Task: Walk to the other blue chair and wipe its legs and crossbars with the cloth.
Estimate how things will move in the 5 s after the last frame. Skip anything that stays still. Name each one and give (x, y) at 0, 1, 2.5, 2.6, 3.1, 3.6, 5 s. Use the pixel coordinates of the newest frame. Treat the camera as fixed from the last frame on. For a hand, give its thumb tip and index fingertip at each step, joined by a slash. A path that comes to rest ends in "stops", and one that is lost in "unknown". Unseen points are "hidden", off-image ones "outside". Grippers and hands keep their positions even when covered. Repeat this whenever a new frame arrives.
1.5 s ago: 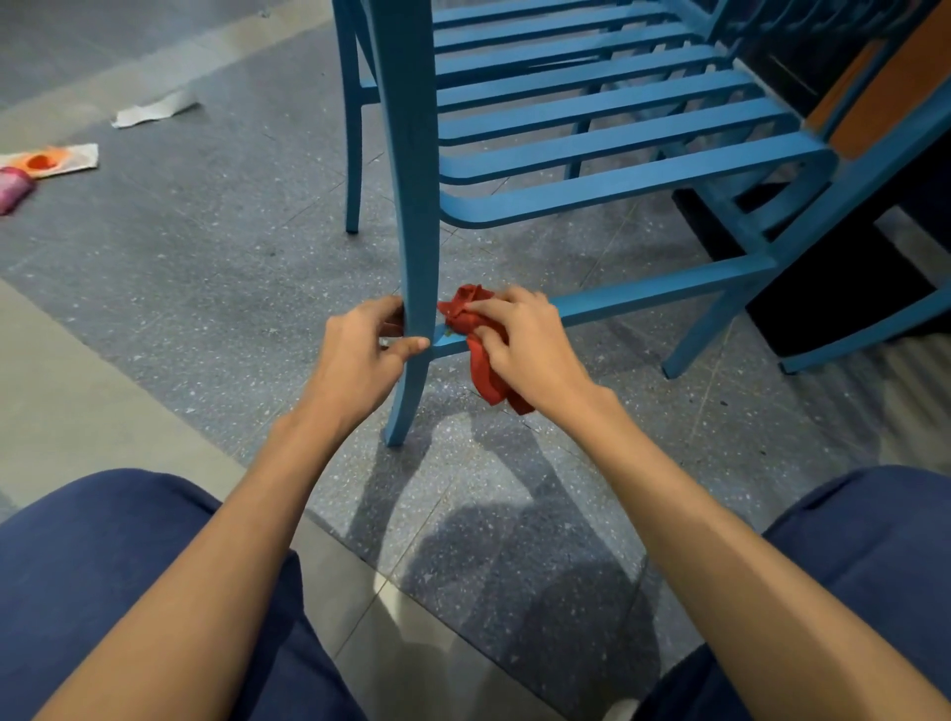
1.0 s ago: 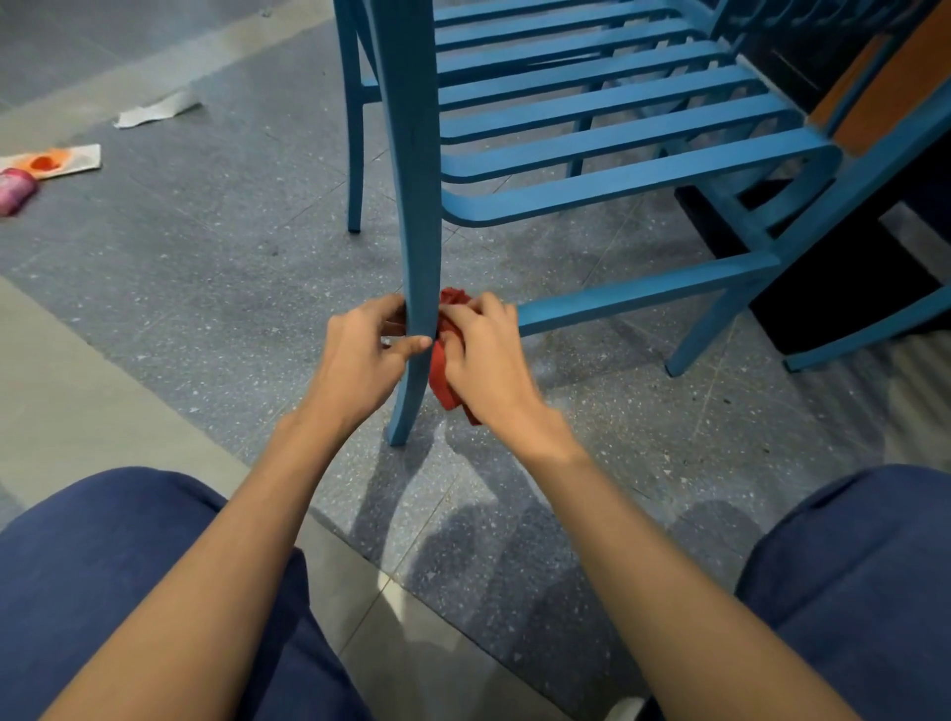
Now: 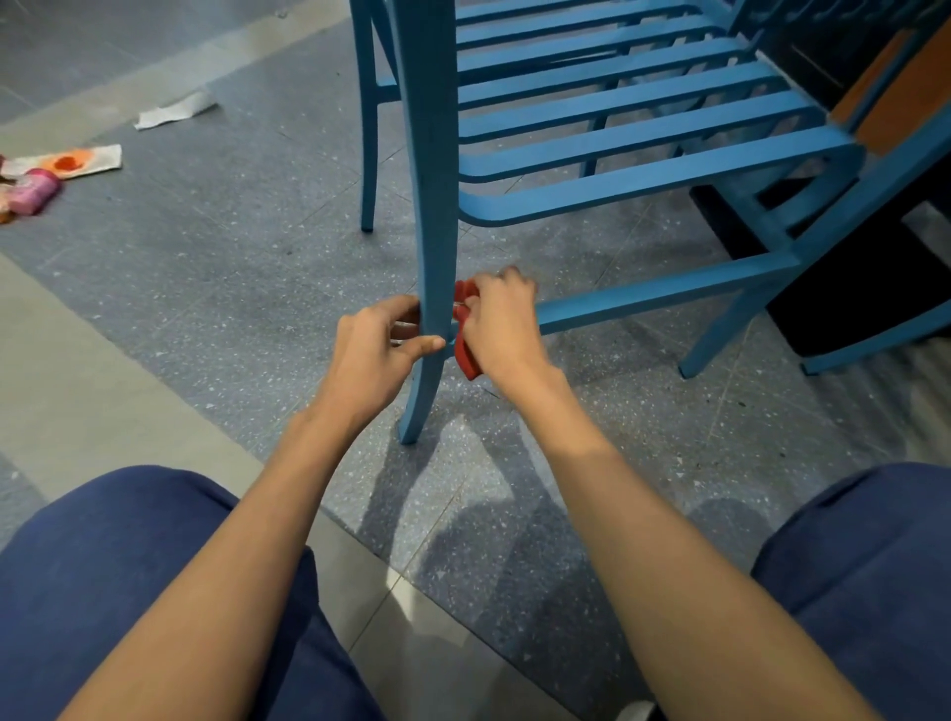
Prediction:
red cloth: (465, 330) (491, 326) (533, 329) (555, 321) (607, 309) (741, 279) (569, 342)
left hand: (443, 340)/(444, 304) (442, 338)/(439, 306) (524, 321)/(517, 311) (536, 327)/(530, 296) (573, 308)/(564, 290) (577, 304)/(568, 286) (469, 383)/(459, 404)
right hand: (474, 291)/(471, 283) (505, 330)/(497, 294) (542, 356)/(530, 312) (569, 348)/(562, 304) (610, 327)/(614, 282) (760, 286)/(753, 250) (575, 316)/(550, 293)

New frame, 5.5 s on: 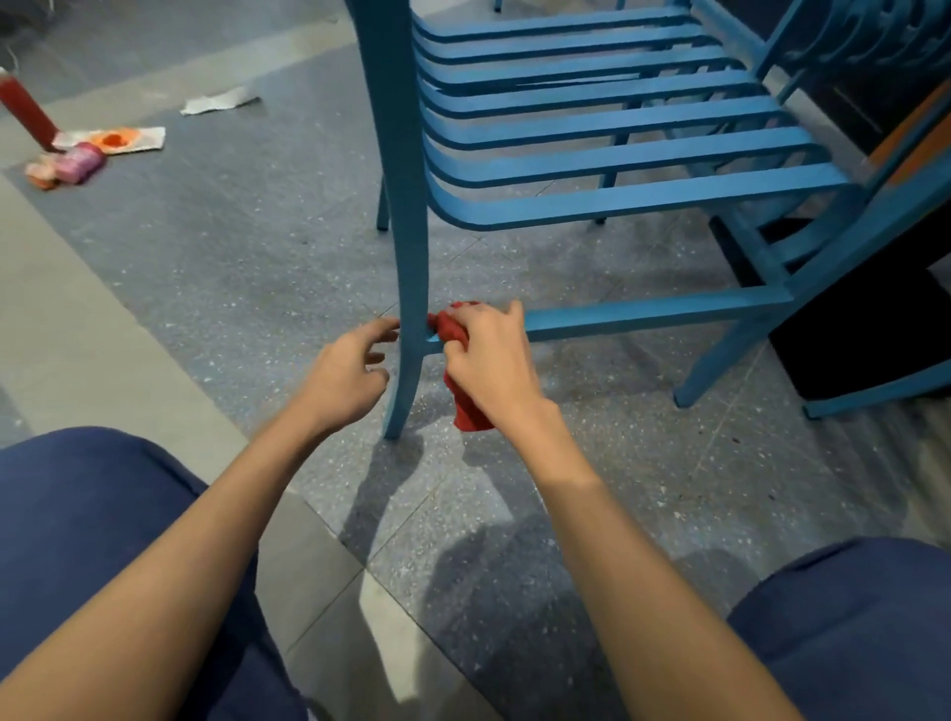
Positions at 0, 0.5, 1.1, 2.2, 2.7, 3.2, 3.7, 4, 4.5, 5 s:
red cloth: (458, 364) (449, 388) (413, 464) (381, 405) (385, 395) (380, 391) (383, 387) (380, 364) (387, 357) (388, 353)
left hand: (369, 371)/(406, 320) (356, 380)/(407, 323) (395, 409)/(427, 431) (375, 408)/(388, 387) (378, 386)/(391, 386) (375, 392)/(386, 389) (376, 382)/(389, 376) (379, 367)/(391, 358) (380, 363)/(393, 347) (378, 352)/(393, 339)
right hand: (460, 334)/(443, 322) (442, 327)/(427, 322) (378, 445)/(408, 402) (418, 423)/(407, 379) (416, 414)/(398, 386) (426, 427)/(398, 386) (436, 380)/(422, 354) (439, 345)/(449, 312) (440, 346)/(434, 321) (439, 344)/(435, 320)

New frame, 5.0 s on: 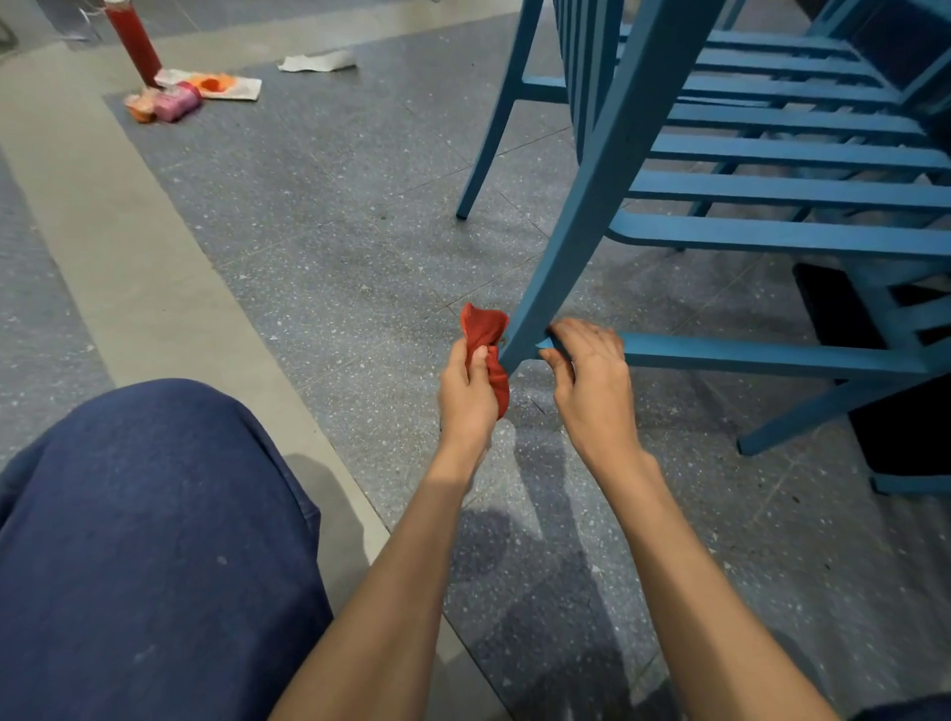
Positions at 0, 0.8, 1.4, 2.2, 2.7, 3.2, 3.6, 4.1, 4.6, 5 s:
red cloth: (487, 349) (475, 352) (487, 343) (491, 317) (499, 314) (484, 342) (449, 403) (481, 345) (466, 405) (470, 394)
left hand: (478, 347)/(495, 336) (471, 347)/(484, 357) (493, 326)/(503, 345) (492, 335)/(504, 337) (500, 331)/(512, 323) (482, 362)/(493, 357) (443, 392)/(454, 387) (478, 359)/(490, 349) (454, 388)/(465, 386) (458, 379)/(477, 381)

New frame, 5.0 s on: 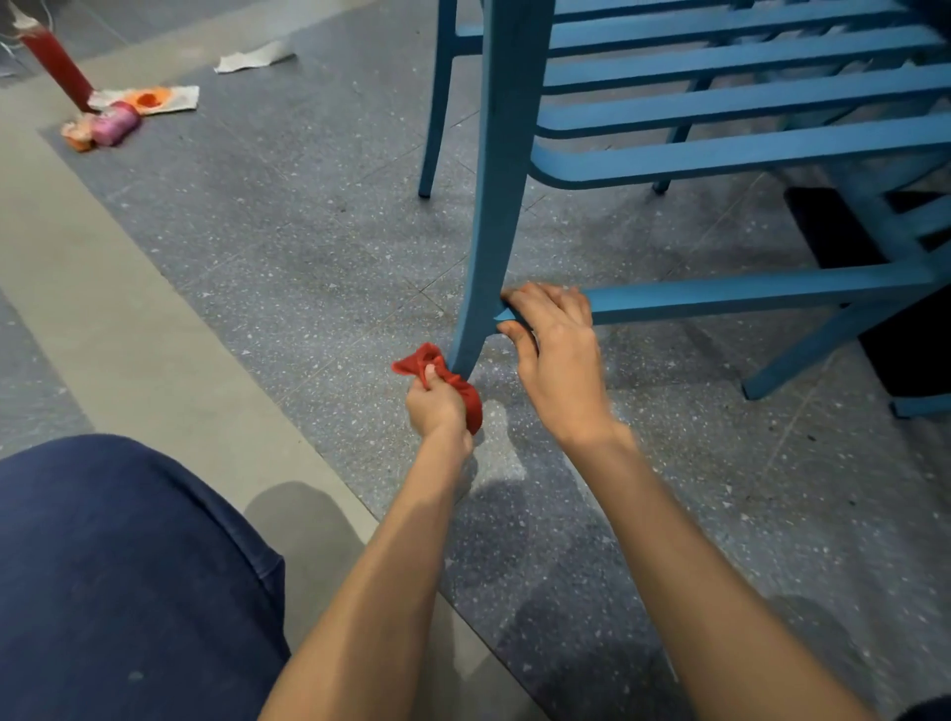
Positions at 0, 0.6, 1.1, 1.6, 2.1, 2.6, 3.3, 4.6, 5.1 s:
red cloth: (444, 379) (455, 341) (452, 341) (438, 374) (442, 375) (454, 308) (534, 414) (517, 312) (750, 314)
left hand: (429, 365)/(449, 365) (482, 356)/(475, 335) (472, 355)/(469, 340) (464, 397)/(445, 362) (466, 395)/(448, 366) (490, 337)/(473, 299) (532, 346)/(558, 378) (489, 307)/(480, 279) (604, 393)/(564, 429)
right hand: (509, 320)/(504, 296) (510, 318)/(506, 289) (511, 317)/(507, 287) (508, 316)/(505, 291) (509, 320)/(507, 294) (512, 318)/(505, 292) (522, 417)/(533, 353) (541, 335)/(543, 254) (754, 334)/(755, 314)

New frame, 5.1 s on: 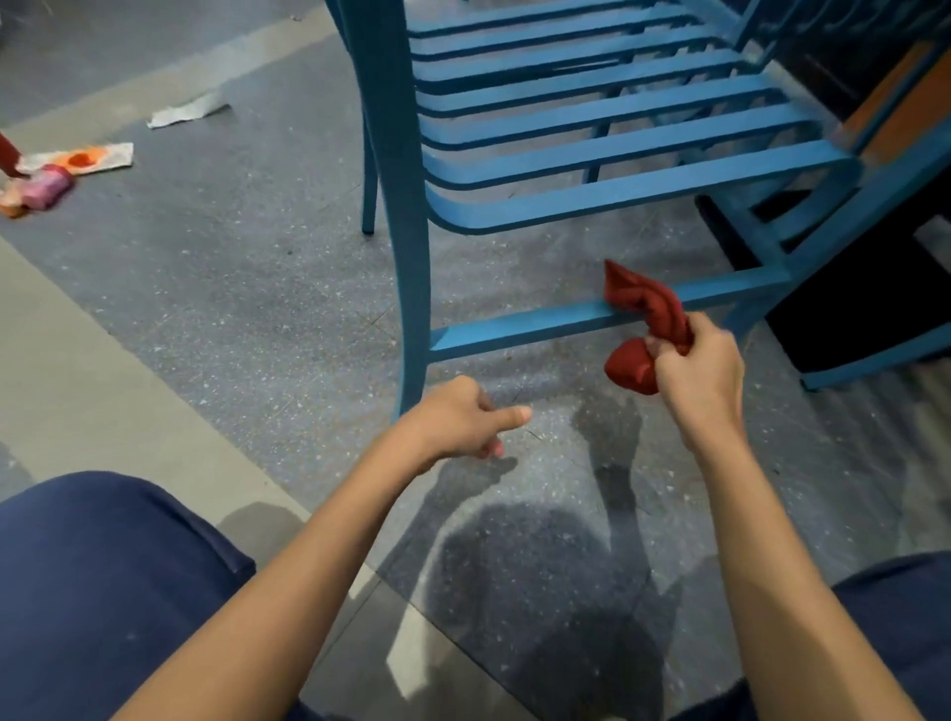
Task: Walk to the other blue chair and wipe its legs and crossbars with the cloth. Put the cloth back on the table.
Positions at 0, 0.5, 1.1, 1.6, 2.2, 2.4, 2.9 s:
red cloth: (648, 324) (629, 365) (740, 348) outside hidden hidden hidden
left hand: (531, 406)/(503, 441) (619, 383)/(610, 381) (761, 382)/(743, 346) unknown
right hand: (652, 341)/(652, 323) (624, 372)/(617, 342) (757, 321)/(755, 300) outside unknown

